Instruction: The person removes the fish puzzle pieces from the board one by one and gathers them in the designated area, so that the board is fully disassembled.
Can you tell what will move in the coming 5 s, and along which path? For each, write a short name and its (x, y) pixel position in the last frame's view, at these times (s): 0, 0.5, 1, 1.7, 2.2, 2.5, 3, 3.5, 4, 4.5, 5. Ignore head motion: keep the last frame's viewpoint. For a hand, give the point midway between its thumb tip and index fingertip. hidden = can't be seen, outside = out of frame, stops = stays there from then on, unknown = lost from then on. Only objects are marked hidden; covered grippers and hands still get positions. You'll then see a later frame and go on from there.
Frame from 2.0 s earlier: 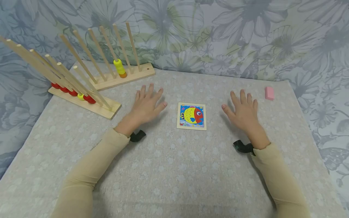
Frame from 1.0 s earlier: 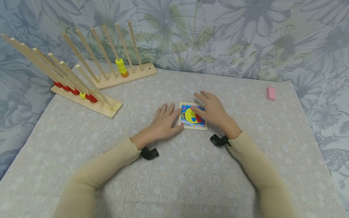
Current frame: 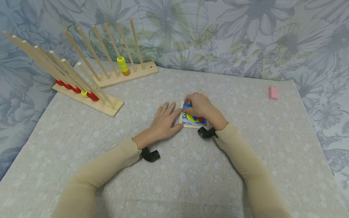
blue corner puzzle piece with yellow patch: (187, 107) (187, 107) (188, 106) (188, 106) (205, 104) (218, 107) stops
right hand: (180, 107) (181, 107) (181, 107) (183, 106) (200, 104) (214, 106) (217, 108) (217, 108) (214, 104) (191, 108) (190, 109)

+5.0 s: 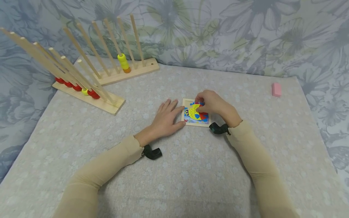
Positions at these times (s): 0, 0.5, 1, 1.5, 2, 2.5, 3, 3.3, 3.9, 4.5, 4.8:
edge puzzle piece with fish back and top fin: (197, 105) (197, 104) (197, 104) (197, 104) (223, 100) (233, 105) stops
right hand: (192, 107) (192, 106) (191, 105) (192, 104) (218, 100) (228, 105) (228, 107) (229, 106) (229, 106) (207, 104) (198, 107)

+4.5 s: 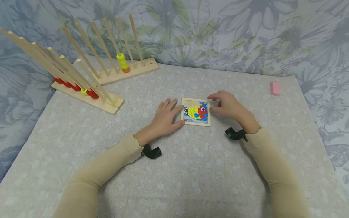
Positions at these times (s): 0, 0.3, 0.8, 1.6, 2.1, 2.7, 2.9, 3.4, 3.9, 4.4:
blue and red corner puzzle piece: (204, 106) (204, 106) (204, 105) (203, 105) (204, 105) (228, 101) (236, 102) (244, 105) stops
right hand: (206, 104) (197, 106) (197, 106) (195, 107) (197, 108) (221, 103) (230, 104) (237, 106) stops

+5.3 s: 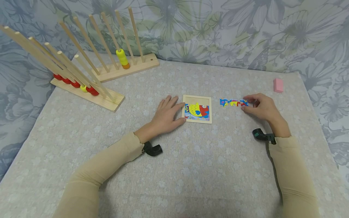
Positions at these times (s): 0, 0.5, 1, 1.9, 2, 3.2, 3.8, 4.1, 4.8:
right hand: (239, 104) (239, 104) (239, 104) (184, 108) stops

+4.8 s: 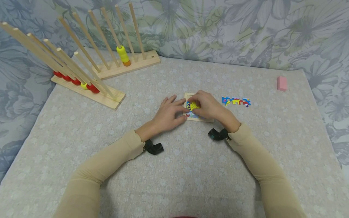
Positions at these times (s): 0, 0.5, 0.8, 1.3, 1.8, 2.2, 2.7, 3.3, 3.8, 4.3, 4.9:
edge puzzle piece with fish tail: (191, 105) (192, 105) (192, 105) (199, 97) (229, 105) (228, 111) stops
right hand: (186, 107) (187, 107) (187, 105) (194, 98) (224, 106) (224, 112) (224, 112) (225, 111) (224, 112) (220, 107) (192, 107)

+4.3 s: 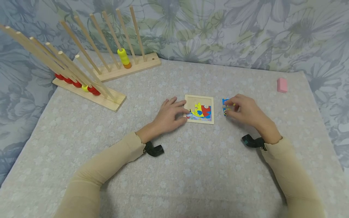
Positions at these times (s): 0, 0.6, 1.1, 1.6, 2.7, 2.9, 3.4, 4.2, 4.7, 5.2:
yellow fish body puzzle piece: (199, 109) (199, 108) (199, 108) (199, 107) (201, 108) (201, 108) (210, 110) (237, 111) stops
right hand: (221, 109) (193, 109) (193, 108) (193, 109) (196, 106) (197, 107) (207, 108) (231, 111) (236, 114) (236, 114)

